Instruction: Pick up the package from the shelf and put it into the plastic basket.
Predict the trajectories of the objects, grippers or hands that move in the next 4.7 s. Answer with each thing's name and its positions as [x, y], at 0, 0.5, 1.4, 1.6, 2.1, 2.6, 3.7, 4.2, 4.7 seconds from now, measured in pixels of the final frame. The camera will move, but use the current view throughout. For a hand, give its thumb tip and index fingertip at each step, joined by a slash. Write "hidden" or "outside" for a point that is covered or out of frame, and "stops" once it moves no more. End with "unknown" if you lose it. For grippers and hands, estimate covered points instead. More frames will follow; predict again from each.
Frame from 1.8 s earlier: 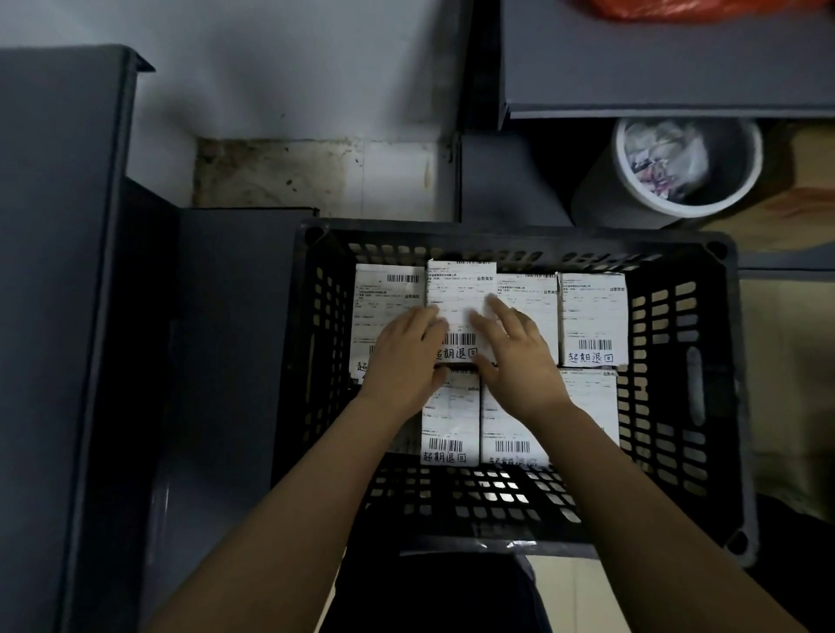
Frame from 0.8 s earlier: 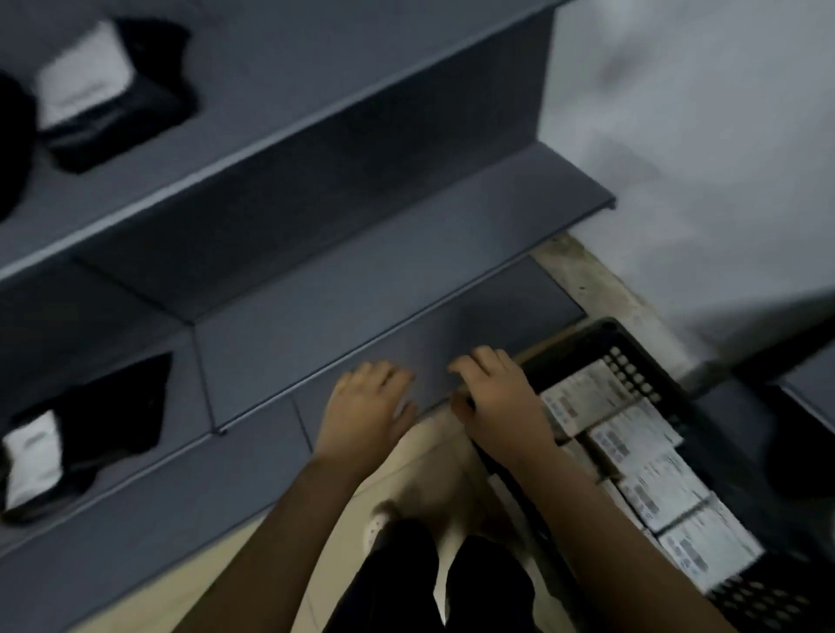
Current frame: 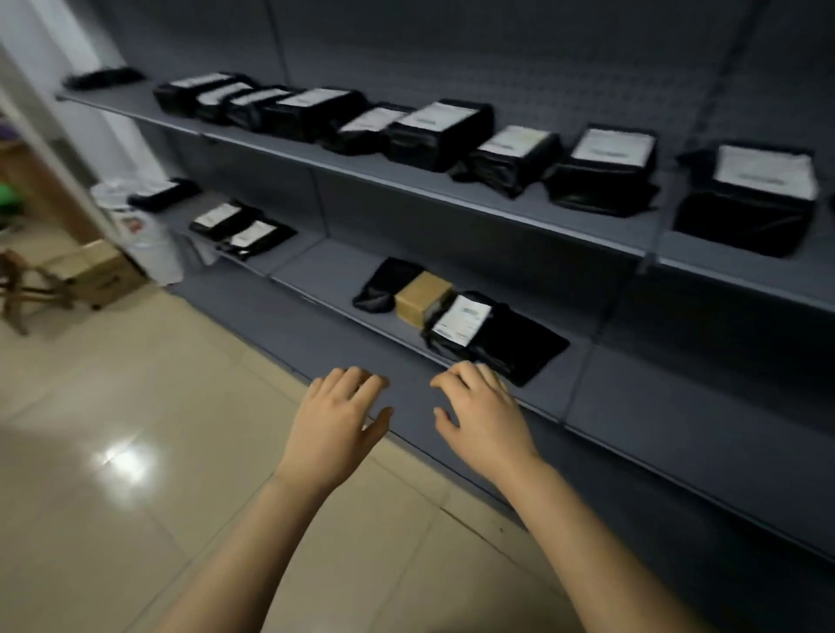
black plastic parcel with crumpled white label: [388, 283] [388, 283] [388, 283] [388, 283] [388, 283] [386, 286] [347, 264] [331, 274] [331, 279]
left hand: [389, 409]/[381, 390] [212, 347]/[203, 323] [260, 251]/[261, 234] [273, 249]/[278, 243] [322, 286]/[330, 284] [368, 299]/[377, 282] [330, 273]/[339, 258] [312, 275]/[316, 265] [317, 288]/[318, 265]
right hand: [439, 411]/[435, 387] [268, 330]/[262, 314] [291, 252]/[294, 241] [303, 267]/[308, 258] [348, 300]/[360, 293] [375, 303]/[389, 293] [339, 276]/[349, 260] [331, 283]/[343, 272] [328, 286]/[338, 275]

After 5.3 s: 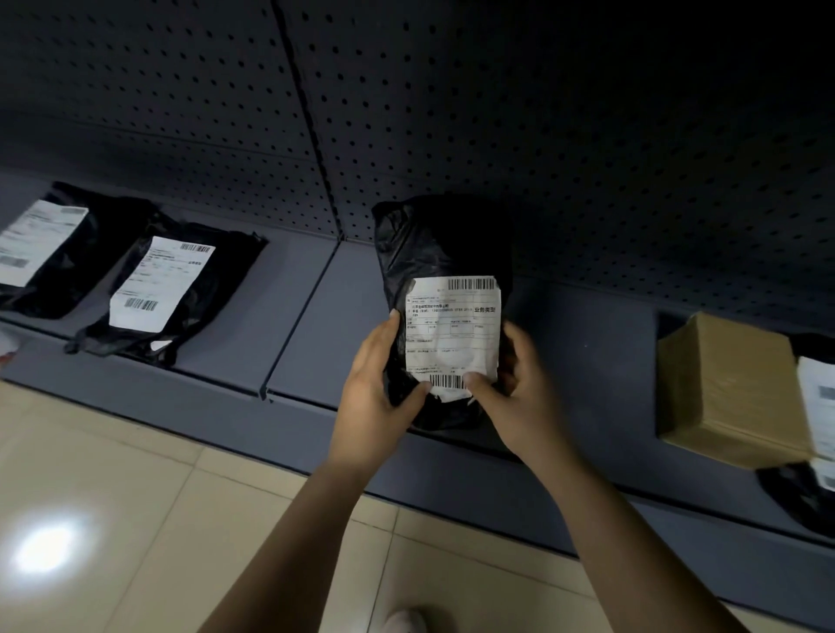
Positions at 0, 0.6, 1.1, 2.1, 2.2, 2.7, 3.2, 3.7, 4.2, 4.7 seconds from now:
black plastic parcel with crumpled white label: [447, 316] [464, 361] stops
small brown cardboard box: [732, 390] [732, 390] [732, 390] [697, 371] [685, 367] [623, 361] [608, 375] [609, 385] [642, 389] [789, 508]
left hand: [423, 384]/[394, 314] [432, 382]/[421, 358] [662, 451]/[647, 419] [684, 450]/[650, 379] [692, 443]/[673, 367] [632, 430]/[618, 370] [593, 447]/[562, 368] [589, 451]/[570, 378] [611, 482]/[606, 389] outside/[644, 558]
right hand: [467, 378]/[487, 320] [496, 403]/[512, 362] [731, 493]/[743, 446] [744, 447]/[758, 386] [732, 437]/[734, 384] [646, 435]/[661, 380] [642, 435]/[646, 388] [655, 429]/[659, 396] [692, 463]/[710, 415] outside

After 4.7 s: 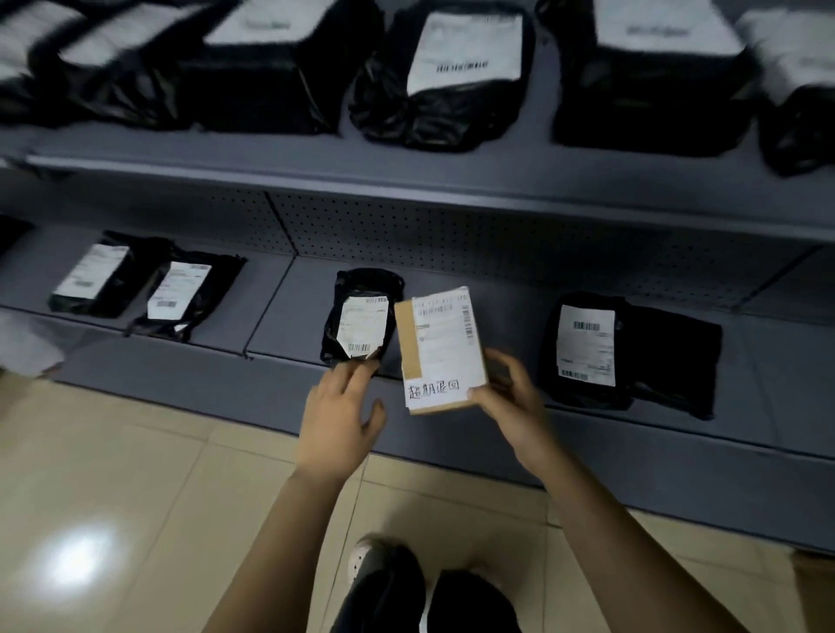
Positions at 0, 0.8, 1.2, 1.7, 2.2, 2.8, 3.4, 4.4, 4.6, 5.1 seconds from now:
small brown cardboard box: [441, 350] [566, 414] outside hidden hidden hidden hidden outside outside outside
left hand: [375, 404]/[373, 368] [463, 395]/[477, 360] [616, 487]/[671, 456] unknown
right hand: [466, 392]/[478, 353] [558, 488]/[622, 455] outside unknown

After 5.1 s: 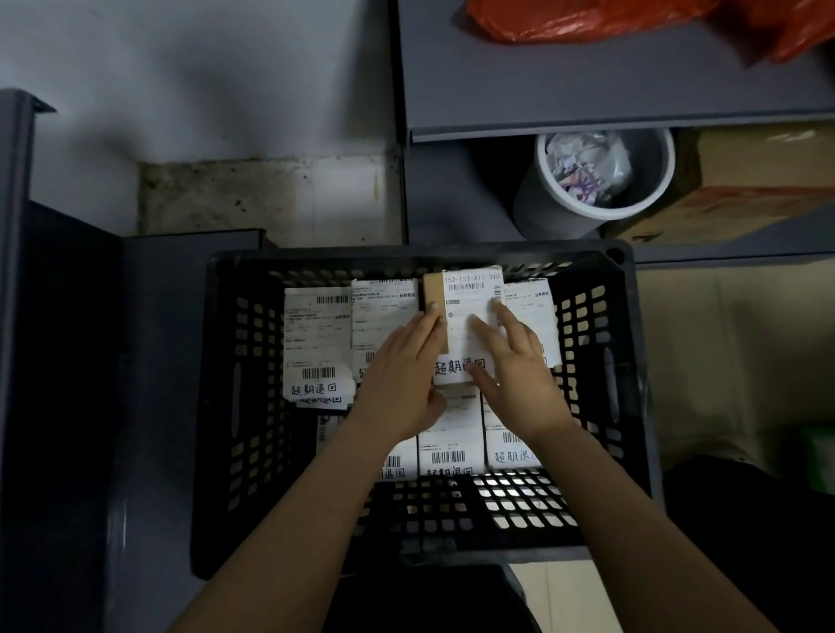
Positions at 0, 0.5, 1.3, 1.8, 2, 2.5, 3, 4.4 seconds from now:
small brown cardboard box: [466, 328] [463, 330] [499, 578] hidden hidden hidden hidden hidden
left hand: [444, 390]/[445, 313] [438, 395]/[436, 333] outside unknown
right hand: [470, 359]/[474, 312] [469, 357]/[474, 310] outside unknown

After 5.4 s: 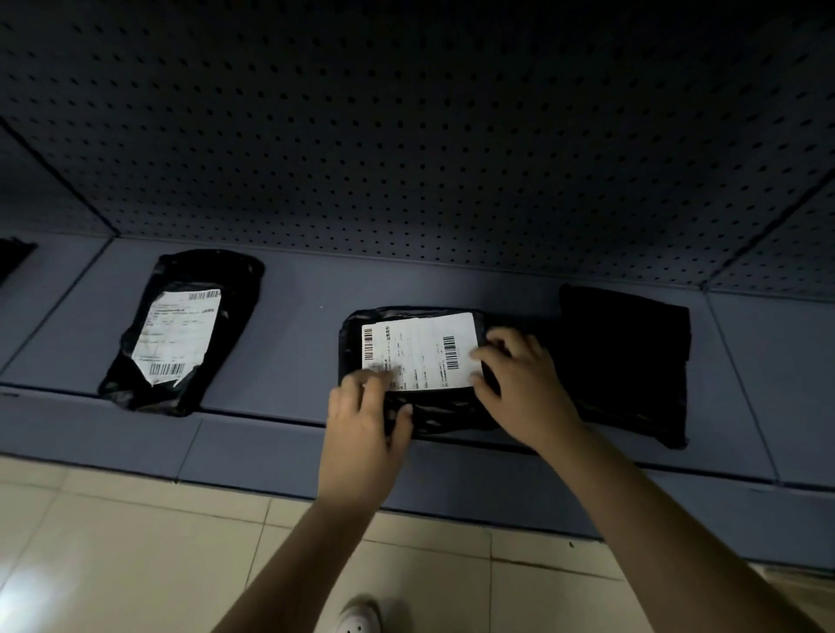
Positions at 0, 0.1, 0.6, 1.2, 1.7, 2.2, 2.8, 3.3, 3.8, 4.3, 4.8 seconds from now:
thick black plastic parcel with white label: [420, 363] [420, 362] [416, 380] [416, 343] [389, 350] [382, 351] stops
flat squarish black plastic parcel: [626, 362] [626, 362] [626, 362] [626, 362] [626, 362] [626, 362] [626, 362] [613, 368] [584, 331] [508, 338] [506, 360]
left hand: [403, 408]/[387, 379] [425, 414]/[403, 381] [439, 424]/[379, 334] [395, 419]/[362, 325] [368, 395]/[355, 325] [449, 393]/[464, 354] [621, 398]/[600, 350] [621, 423]/[585, 371] [616, 377]/[607, 326] [522, 385]/[497, 343] [488, 410]/[462, 351]
right hand: [476, 382]/[476, 362] [464, 353]/[458, 314] [458, 407]/[465, 374] [449, 404]/[466, 338] [408, 387]/[423, 333] [506, 403]/[511, 375] [658, 424]/[673, 380] [637, 436]/[656, 386] [609, 399]/[620, 352] [533, 405]/[541, 357] [542, 409]/[553, 366]

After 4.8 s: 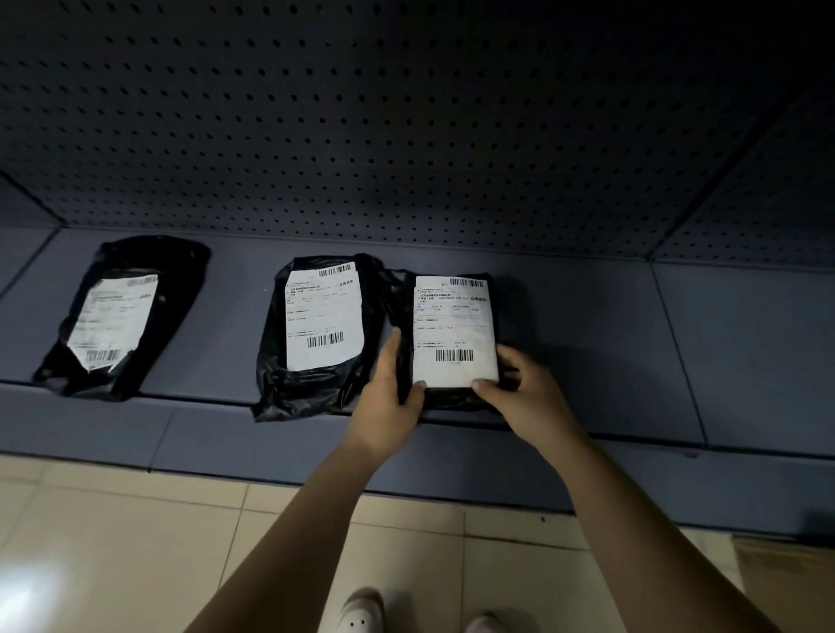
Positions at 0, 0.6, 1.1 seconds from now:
flat squarish black plastic parcel: [449, 337] [461, 262] [457, 314]
left hand: [419, 385]/[394, 327] [427, 348]/[401, 283] [424, 374]/[409, 315]
right hand: [473, 381]/[488, 340] [500, 346]/[527, 287] [490, 367]/[495, 318]

